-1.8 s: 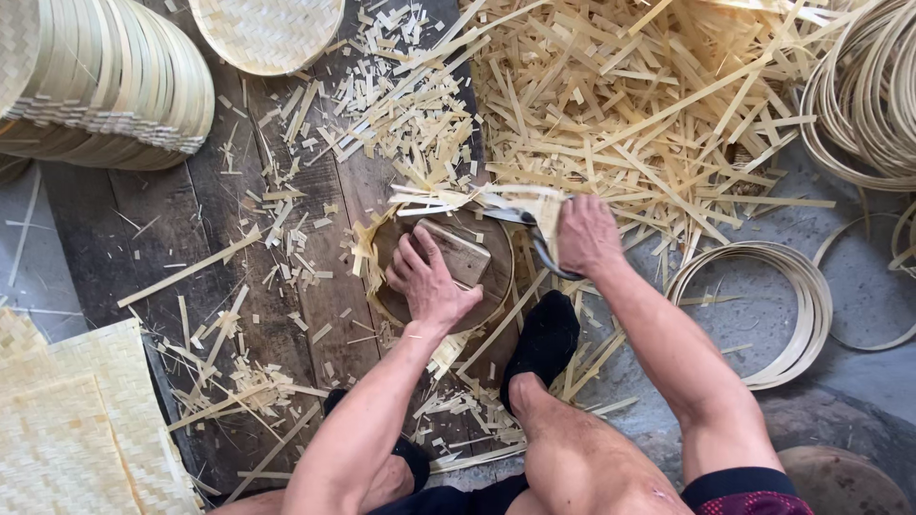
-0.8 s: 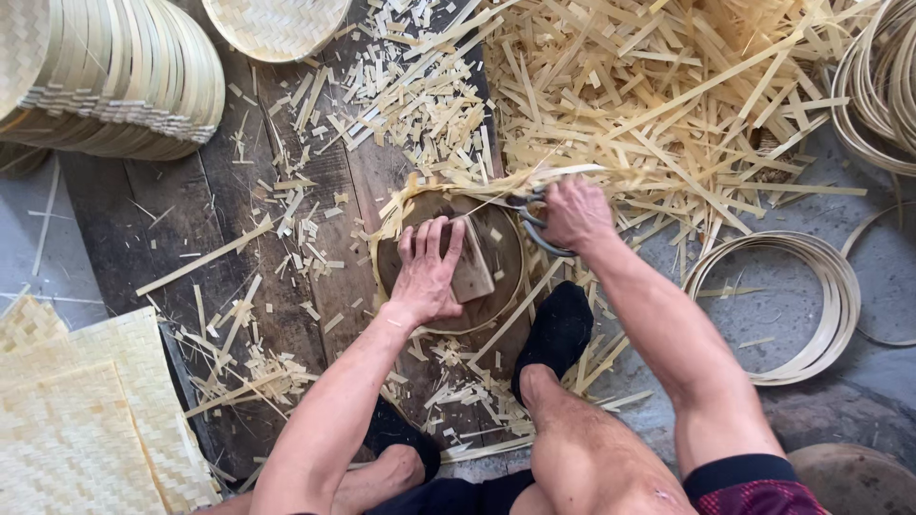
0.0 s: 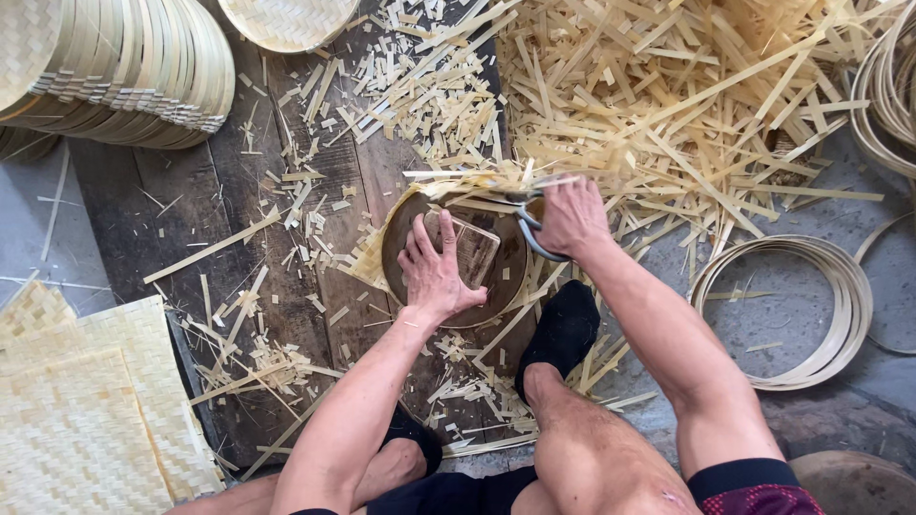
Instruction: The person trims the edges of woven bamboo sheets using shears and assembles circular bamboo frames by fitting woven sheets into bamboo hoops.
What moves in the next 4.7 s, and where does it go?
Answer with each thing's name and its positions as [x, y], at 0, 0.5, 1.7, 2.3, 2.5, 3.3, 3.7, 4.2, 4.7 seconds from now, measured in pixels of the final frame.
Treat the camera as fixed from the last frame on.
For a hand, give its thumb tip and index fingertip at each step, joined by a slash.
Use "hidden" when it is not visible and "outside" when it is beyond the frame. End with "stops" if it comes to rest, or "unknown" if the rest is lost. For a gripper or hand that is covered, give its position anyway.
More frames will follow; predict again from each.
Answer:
metal shears: [524, 210] [517, 205] [538, 214] [530, 217] [538, 218] [620, 275] [669, 119] [627, 182] [627, 182]
round wooden mold with block handle: [455, 257] [451, 257] [450, 264] [449, 264] [449, 265] [451, 267] [450, 268] [462, 277] [462, 277]
round woven bamboo tray: [452, 256] [448, 256] [449, 264] [449, 264] [449, 265] [451, 267] [450, 268] [461, 275] [463, 276]
left hand: [481, 296]/[438, 209] [460, 313]/[460, 218] [472, 309]/[470, 225] [499, 281]/[445, 216] [493, 298]/[463, 222] [484, 316]/[483, 234] [485, 313]/[477, 232] [480, 205]/[468, 202] [489, 202]/[478, 199]
right hand: [537, 215]/[556, 177] [544, 212]/[555, 189] [549, 224]/[563, 208] [542, 227]/[564, 196] [565, 226]/[574, 220] [605, 294]/[640, 305] [660, 144]/[688, 154] [531, 264]/[535, 256] [530, 266]/[533, 267]

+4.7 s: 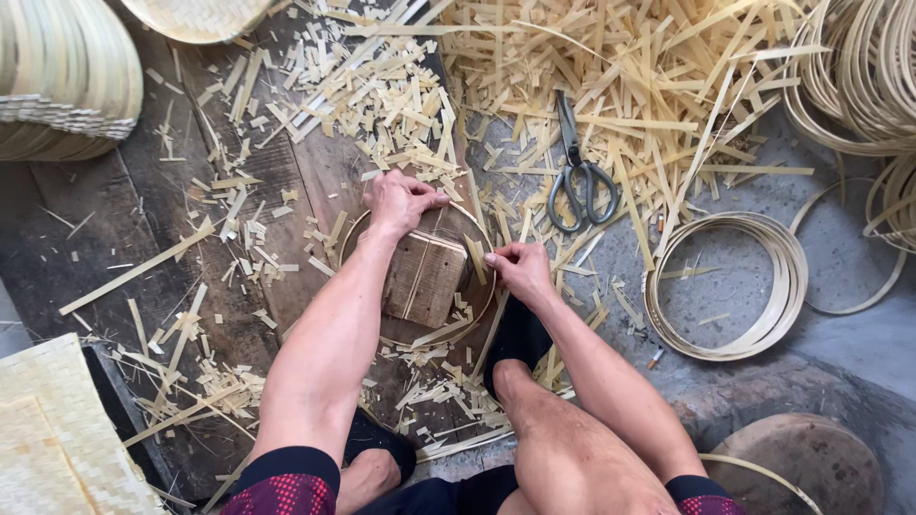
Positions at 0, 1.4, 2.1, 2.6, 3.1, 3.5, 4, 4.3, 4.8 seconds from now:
round wooden mold with block handle: [421, 272] [409, 246] [397, 239] [437, 222] [424, 250] [444, 269] [296, 271] stops
round woven bamboo tray: [419, 270] [408, 247] [373, 220] [399, 212] [251, 241] [350, 241] [367, 249] [385, 181] outside
left hand: [443, 192]/[431, 189] [387, 307]/[393, 300] [373, 280]/[360, 243] [365, 225]/[360, 179] [111, 218]/[155, 216] [250, 191]/[260, 185] [461, 246]/[437, 215] [402, 266]/[412, 239] outside
right hand: [488, 257]/[492, 257] [480, 278]/[480, 273] [412, 288]/[482, 171] [441, 275]/[496, 180] [476, 246]/[448, 225] [506, 262]/[493, 252] [495, 283]/[492, 274] [503, 272]/[500, 264] [511, 267]/[511, 260]

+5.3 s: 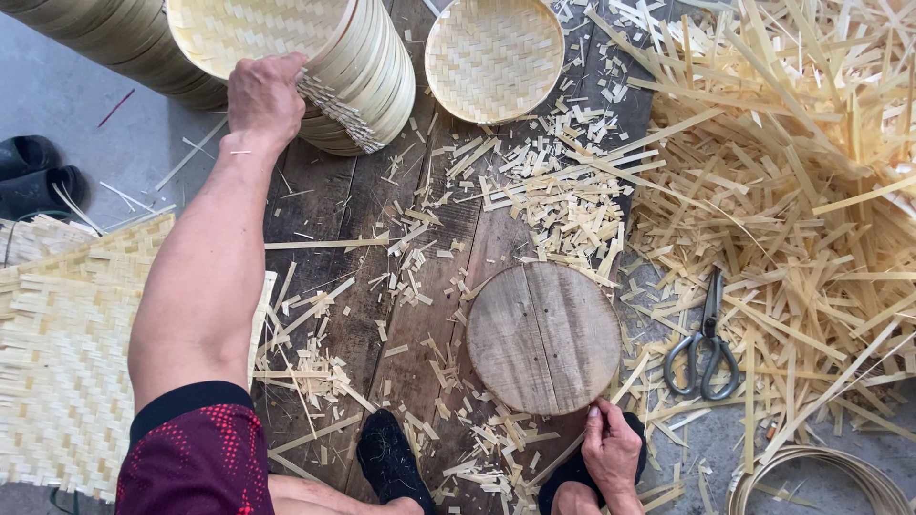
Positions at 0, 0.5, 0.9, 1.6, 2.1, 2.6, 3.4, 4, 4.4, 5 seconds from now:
round woven bamboo tray: [262, 20] [248, 3] outside [234, 3] stops
square woven bamboo sheet: [86, 375] [86, 375] [86, 375] [86, 375] [154, 243] [506, 323] [531, 297] [754, 475] stops
left hand: [284, 72]/[306, 60] [280, 79]/[299, 61] [276, 76]/[291, 56] [267, 348]/[194, 291] [146, 308]/[135, 306] [494, 398]/[489, 353] [484, 345]/[454, 341] [496, 362]/[494, 358] [557, 414]/[525, 398] [678, 433]/[665, 412]
right hand: [594, 408]/[597, 400] [593, 399]/[596, 391] [596, 393]/[598, 385] [594, 376]/[590, 379] [571, 370]/[559, 366] [578, 336]/[578, 336] [581, 321]/[584, 316] [733, 510]/[751, 512] outside outside

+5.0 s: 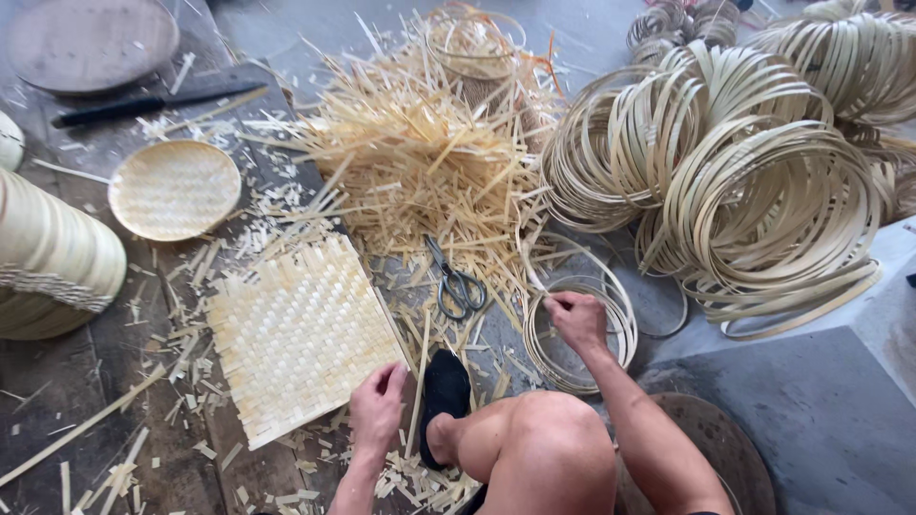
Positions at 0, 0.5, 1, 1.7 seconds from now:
thin bamboo hoop: [575, 293] [376, 337] [394, 373] [321, 317]
left hand: [406, 364]/[403, 363] [307, 271]/[340, 273] [242, 262]/[285, 323] [174, 269]/[205, 285]
right hand: [547, 299]/[549, 294] [343, 292]/[320, 250] [288, 319]/[298, 308] [385, 195]/[365, 189]

